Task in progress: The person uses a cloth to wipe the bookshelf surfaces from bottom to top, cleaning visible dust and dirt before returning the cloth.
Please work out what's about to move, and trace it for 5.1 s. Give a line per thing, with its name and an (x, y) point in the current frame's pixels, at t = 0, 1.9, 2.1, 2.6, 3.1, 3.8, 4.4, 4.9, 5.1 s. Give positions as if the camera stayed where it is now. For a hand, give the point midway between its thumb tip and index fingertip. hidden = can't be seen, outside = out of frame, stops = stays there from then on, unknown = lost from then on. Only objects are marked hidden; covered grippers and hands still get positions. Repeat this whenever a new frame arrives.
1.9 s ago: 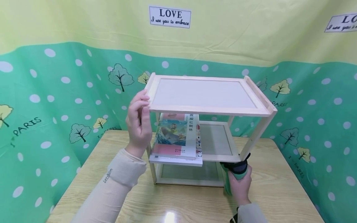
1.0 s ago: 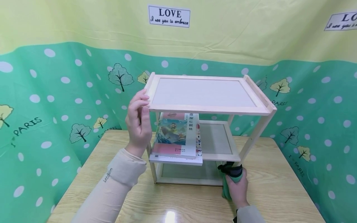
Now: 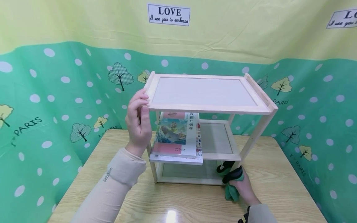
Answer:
green cloth with black trim: (231, 180) hidden (237, 170) (236, 169) (235, 170) (229, 177) stops

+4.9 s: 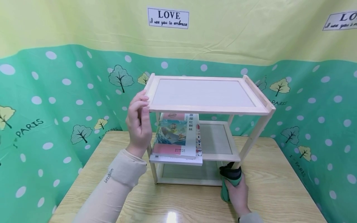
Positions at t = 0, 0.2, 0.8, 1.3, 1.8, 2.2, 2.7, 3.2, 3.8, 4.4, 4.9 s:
green cloth with black trim: (230, 178) (230, 178) (230, 178) (232, 177) (236, 173) (240, 171) (244, 170) (250, 168) (256, 166) (258, 171) (258, 172)
right hand: (230, 176) (230, 176) (231, 176) (232, 172) (235, 167) (239, 164) (242, 164) (248, 160) (254, 158) (256, 163) (256, 163)

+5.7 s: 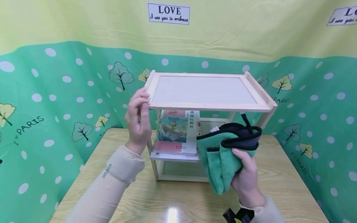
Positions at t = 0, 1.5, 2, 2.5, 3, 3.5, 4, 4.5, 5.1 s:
green cloth with black trim: (226, 154) (168, 133) (152, 131) (148, 129) stops
right hand: (231, 144) (161, 127) (142, 125) (138, 113) (137, 112) (138, 112) (139, 113) (139, 118) (138, 119)

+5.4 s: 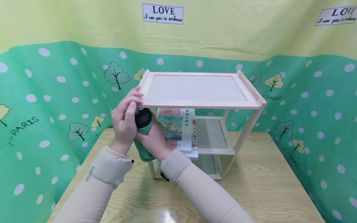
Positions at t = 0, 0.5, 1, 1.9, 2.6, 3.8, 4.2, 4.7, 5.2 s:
right hand: (134, 120) (134, 121) (135, 122) (137, 120) (138, 113) (139, 117) (138, 119) (138, 123) (139, 129)

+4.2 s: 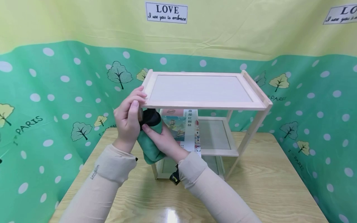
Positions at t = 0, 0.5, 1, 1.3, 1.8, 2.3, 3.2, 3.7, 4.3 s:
right hand: (141, 119) (141, 123) (142, 129) (142, 133) (142, 137) (144, 131) (145, 119) (145, 122) (146, 129)

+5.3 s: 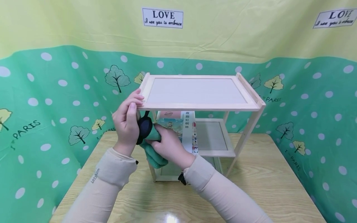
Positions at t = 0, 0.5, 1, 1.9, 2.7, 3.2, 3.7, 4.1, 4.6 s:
green cloth with black trim: (150, 138) (151, 137) (151, 136) (153, 132) (153, 132) (150, 133) stops
right hand: (144, 134) (143, 131) (142, 129) (145, 117) (146, 117) (140, 123) (139, 125) (140, 128) (141, 130)

